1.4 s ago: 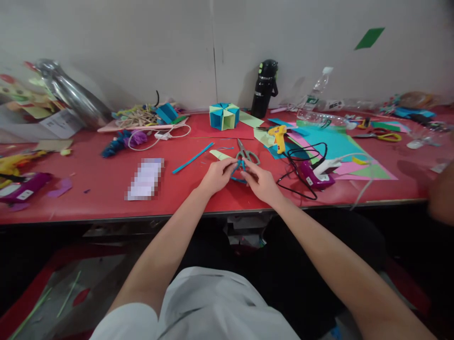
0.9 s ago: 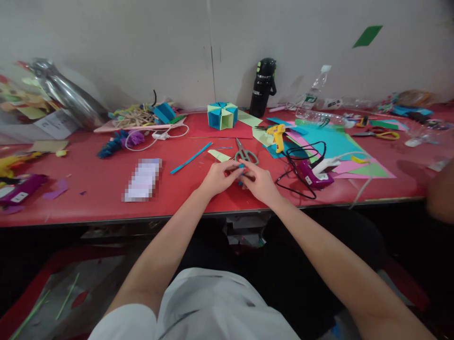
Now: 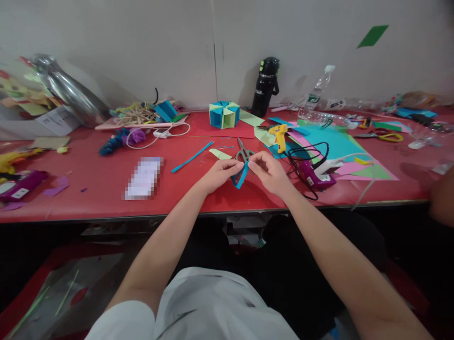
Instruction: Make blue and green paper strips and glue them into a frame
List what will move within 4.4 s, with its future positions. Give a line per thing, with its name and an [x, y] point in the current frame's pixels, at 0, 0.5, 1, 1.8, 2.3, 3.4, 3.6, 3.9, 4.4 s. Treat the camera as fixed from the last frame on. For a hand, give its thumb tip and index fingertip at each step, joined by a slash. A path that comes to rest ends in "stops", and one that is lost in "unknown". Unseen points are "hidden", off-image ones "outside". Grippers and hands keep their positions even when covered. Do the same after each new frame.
blue paper strip triangle: [240, 176] [233, 180] [234, 181] [239, 166] [240, 163] [235, 171] [235, 171] [235, 171] [242, 161]
left hand: [245, 165]/[243, 175] [244, 168]/[241, 175] [245, 170]/[244, 175] [232, 157]/[234, 160] [234, 165]/[235, 154] [229, 166]/[230, 168] [230, 166]/[229, 174] [231, 167]/[231, 174] [238, 165]/[234, 177]
right hand: [248, 163]/[251, 165] [245, 169]/[249, 170] [245, 170]/[248, 172] [256, 167]/[249, 167] [250, 170]/[243, 168] [247, 173]/[240, 173] [249, 172]/[241, 173] [248, 173]/[239, 174] [255, 166]/[248, 165]

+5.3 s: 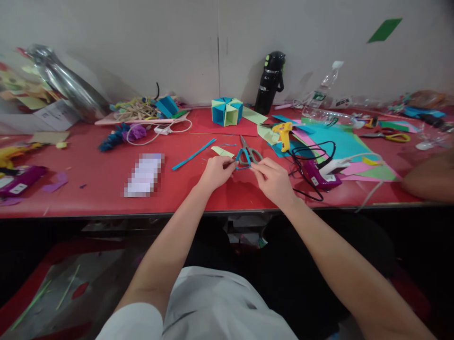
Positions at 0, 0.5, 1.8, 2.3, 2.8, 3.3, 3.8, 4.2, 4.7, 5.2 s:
blue paper strip triangle: [243, 160] [248, 155] [248, 155] [248, 154] [249, 155] [247, 156] [246, 157] [249, 157] [241, 166] [238, 170]
left hand: [237, 163]/[236, 171] [241, 162]/[240, 155] [238, 160]/[239, 158] [239, 161]/[238, 158] [238, 161]/[240, 159] [237, 160]/[237, 161] [234, 162]/[234, 164] [239, 165]/[238, 166] [235, 159]/[235, 157] [233, 163]/[236, 162]
right hand: [254, 168]/[246, 167] [259, 161]/[256, 163] [260, 162]/[256, 163] [260, 162]/[255, 163] [260, 162]/[254, 163] [259, 163]/[253, 164] [258, 163]/[253, 164] [261, 161]/[256, 162] [253, 168]/[249, 167] [250, 175]/[244, 174]

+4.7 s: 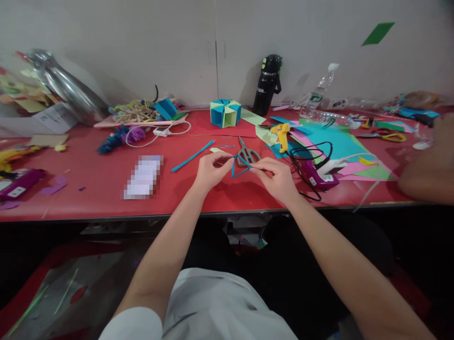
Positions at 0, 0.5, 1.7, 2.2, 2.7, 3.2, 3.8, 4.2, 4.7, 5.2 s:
left hand: [234, 160]/[234, 158] [232, 164]/[235, 164] [234, 160]/[236, 163] [241, 161]/[240, 163] [236, 160]/[235, 165] [229, 149]/[234, 158] [232, 154]/[233, 158] [231, 155]/[230, 159] [234, 157]/[231, 162] [242, 168]/[239, 166]
right hand: [252, 169]/[248, 168] [249, 176]/[243, 175] [244, 178]/[237, 179] [243, 180]/[236, 181] [242, 180]/[234, 181] [246, 174]/[241, 173] [248, 172]/[246, 169] [247, 173]/[245, 168] [252, 168]/[249, 167] [249, 170]/[245, 172]

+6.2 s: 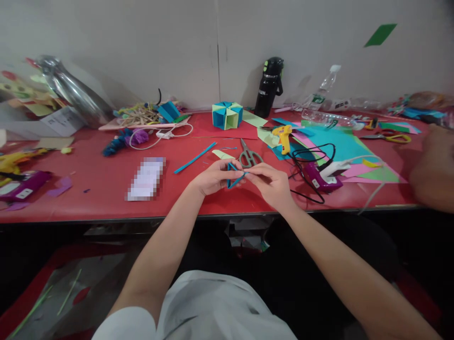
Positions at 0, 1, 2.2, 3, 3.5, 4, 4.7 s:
left hand: [242, 174]/[239, 170] [243, 174]/[241, 169] [235, 162]/[230, 159] [244, 180]/[243, 173] [244, 177]/[242, 171] stops
right hand: [247, 174]/[243, 172] [244, 176]/[243, 172] [259, 164]/[259, 177] [245, 181]/[242, 182] [245, 179]/[243, 179] stops

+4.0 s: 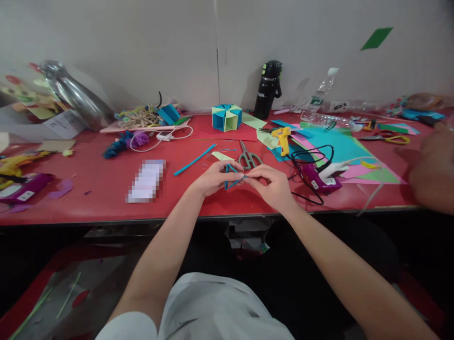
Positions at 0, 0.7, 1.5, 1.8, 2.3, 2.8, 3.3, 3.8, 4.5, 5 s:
blue paper strip triangle: [232, 178] [232, 178] [231, 181] [232, 184] [232, 185] [244, 166] [245, 164] [246, 164] [248, 163] [253, 188]
left hand: [243, 176]/[242, 171] [243, 177]/[242, 170] [242, 177]/[237, 177] [241, 178]/[236, 176] [241, 181]/[240, 176] [234, 162]/[238, 162] [245, 178]/[244, 164] [242, 173]/[235, 181] [238, 165]/[234, 180] [234, 170]/[241, 173]
right hand: [245, 179]/[245, 179] [245, 179]/[244, 179] [243, 181]/[245, 182] [243, 180]/[244, 181] [243, 182]/[243, 182] [257, 168]/[257, 170] [257, 165]/[258, 167] [256, 165]/[258, 166] [259, 164]/[261, 164] [260, 180]/[262, 179]

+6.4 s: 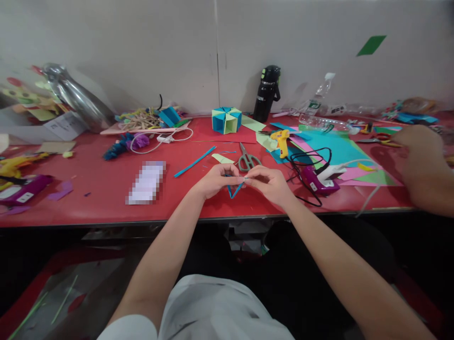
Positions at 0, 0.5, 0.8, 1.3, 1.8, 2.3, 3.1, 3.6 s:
blue paper strip triangle: [234, 185] [234, 186] [240, 178] [255, 174] [259, 173] [254, 170] stops
long blue paper strip: [195, 162] [195, 162] [195, 162] [196, 160] [195, 162] [190, 154] [260, 171] [240, 173]
left hand: [244, 180]/[237, 179] [244, 182]/[237, 181] [230, 161]/[227, 163] [194, 161]/[191, 160] [189, 164]/[191, 163] [185, 156]/[187, 153] [230, 175]/[228, 172] [224, 159]/[227, 157]
right hand: [245, 181]/[245, 181] [244, 183]/[245, 182] [250, 176]/[251, 176] [261, 171]/[262, 169] [255, 177]/[262, 163] [267, 171]/[264, 162] [255, 165]/[252, 167] [249, 171]/[249, 176]

